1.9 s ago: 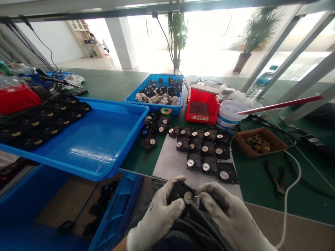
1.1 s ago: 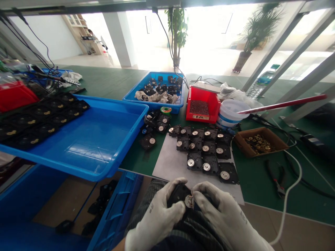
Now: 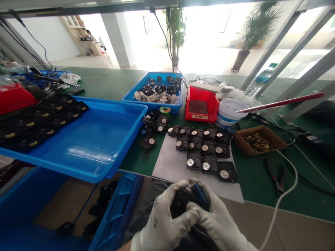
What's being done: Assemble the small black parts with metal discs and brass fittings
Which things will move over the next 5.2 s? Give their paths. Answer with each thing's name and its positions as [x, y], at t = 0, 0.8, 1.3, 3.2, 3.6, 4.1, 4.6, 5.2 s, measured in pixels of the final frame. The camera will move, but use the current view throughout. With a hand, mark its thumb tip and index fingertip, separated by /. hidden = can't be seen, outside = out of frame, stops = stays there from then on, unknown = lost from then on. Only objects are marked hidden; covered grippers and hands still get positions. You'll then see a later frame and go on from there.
black plastic housing with metal disc: [183, 202] [183, 198] [182, 199] hidden hidden hidden [179, 189] [180, 190]
blue hand tool with white cable: [199, 196] [205, 204] [204, 202] hidden hidden hidden hidden [204, 200]
left hand: [195, 212]/[190, 185] [187, 203]/[187, 181] [185, 205]/[186, 181] unknown
right hand: [187, 202]/[189, 182] [199, 192]/[196, 197] [196, 194]/[193, 200] unknown

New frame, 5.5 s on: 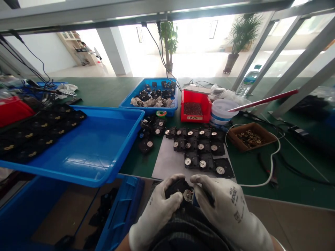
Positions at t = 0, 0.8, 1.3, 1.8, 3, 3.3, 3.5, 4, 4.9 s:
black plastic housing with metal disc: [181, 191] [180, 193] [181, 194] [181, 195] stops
left hand: [181, 193]/[183, 177] [181, 198]/[185, 179] [181, 198]/[186, 180] [181, 200]/[186, 181] stops
right hand: [198, 184]/[191, 184] [196, 186]/[191, 183] [197, 186]/[191, 185] [196, 187]/[191, 188] [199, 189]/[193, 190] [196, 190]/[191, 192] [196, 188]/[190, 191] [195, 188]/[191, 192] [193, 188]/[192, 196]

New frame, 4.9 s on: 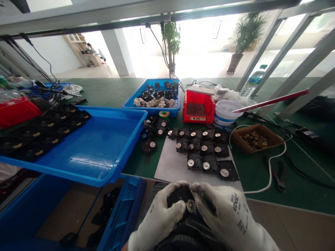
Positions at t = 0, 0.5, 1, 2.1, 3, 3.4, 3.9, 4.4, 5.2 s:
black plastic housing with metal disc: [183, 199] [183, 199] [183, 199] [183, 214] [184, 213] [182, 206] [180, 195] [182, 199] [183, 198]
blue hand tool with white cable: [204, 202] [204, 202] [203, 202] [207, 220] [208, 217] [204, 209] [209, 203] [204, 203] [203, 201]
left hand: [184, 203]/[189, 186] [184, 204]/[187, 185] [182, 204]/[187, 186] [182, 221]/[189, 196] [182, 220]/[193, 198] [183, 211]/[190, 192] [181, 195]/[181, 180] [185, 202]/[185, 182] [186, 202]/[184, 182]
right hand: [197, 190]/[196, 198] [197, 191]/[194, 195] [197, 191]/[193, 192] [200, 206]/[194, 208] [201, 204]/[194, 202] [198, 198]/[192, 197] [203, 200]/[197, 196] [190, 197]/[199, 202] [191, 194]/[198, 199]

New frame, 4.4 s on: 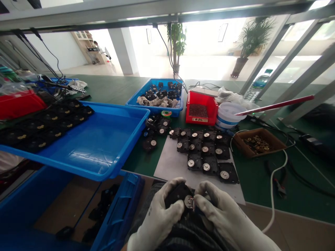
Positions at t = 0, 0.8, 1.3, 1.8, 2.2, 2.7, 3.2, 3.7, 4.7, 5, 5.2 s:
black plastic housing with metal disc: [181, 198] [181, 197] [182, 195] [190, 220] [187, 223] [189, 216] [191, 213] [189, 213] [148, 177] [152, 175] [156, 176]
blue hand tool with white cable: [203, 204] [202, 202] [245, 156] hidden hidden hidden hidden hidden hidden hidden hidden
left hand: [184, 201]/[184, 182] [184, 201]/[184, 181] [184, 191]/[185, 178] [189, 202]/[201, 201] [190, 234]/[191, 203] [203, 215]/[208, 208] [197, 208]/[203, 202] [177, 183]/[202, 200] [150, 189]/[146, 159] [157, 186]/[151, 160] [163, 188]/[156, 160]
right hand: [189, 197]/[198, 202] [190, 193]/[197, 199] [244, 156]/[245, 149] outside/[193, 213] [190, 225]/[196, 231] [186, 220]/[199, 221] [186, 221]/[199, 221] [201, 216]/[201, 210] [168, 158]/[171, 152] [172, 152]/[178, 157] [175, 161]/[174, 158]

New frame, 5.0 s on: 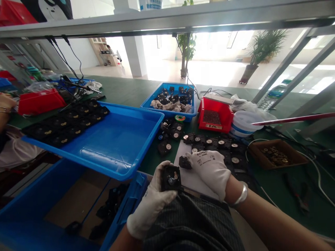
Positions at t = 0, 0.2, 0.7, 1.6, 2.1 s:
black plastic housing with metal disc: [171, 178] [177, 181] [200, 188] [200, 188] [203, 187]
left hand: [178, 191]/[169, 163] [184, 193]/[176, 165] [203, 204]/[197, 176] [201, 204]/[202, 197] [202, 200]/[209, 191]
right hand: [189, 157]/[194, 162] [195, 167]/[191, 164] [213, 183]/[201, 178] [214, 183]/[203, 178] [216, 183]/[205, 177]

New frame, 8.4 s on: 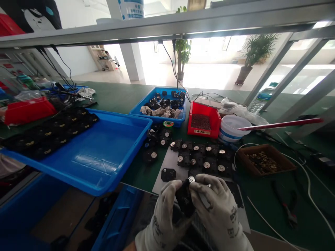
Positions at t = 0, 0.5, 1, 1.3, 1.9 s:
black plastic housing with metal disc: [185, 198] [180, 206] [180, 208] [183, 221] [174, 204]
left hand: [188, 208]/[174, 185] [182, 216]/[169, 196] [176, 217]/[166, 181] [175, 231]/[175, 192] [176, 207]/[169, 180]
right hand: [194, 186]/[191, 186] [189, 196]/[185, 193] [199, 192]/[193, 190] [199, 204]/[192, 201] [204, 213]/[195, 207]

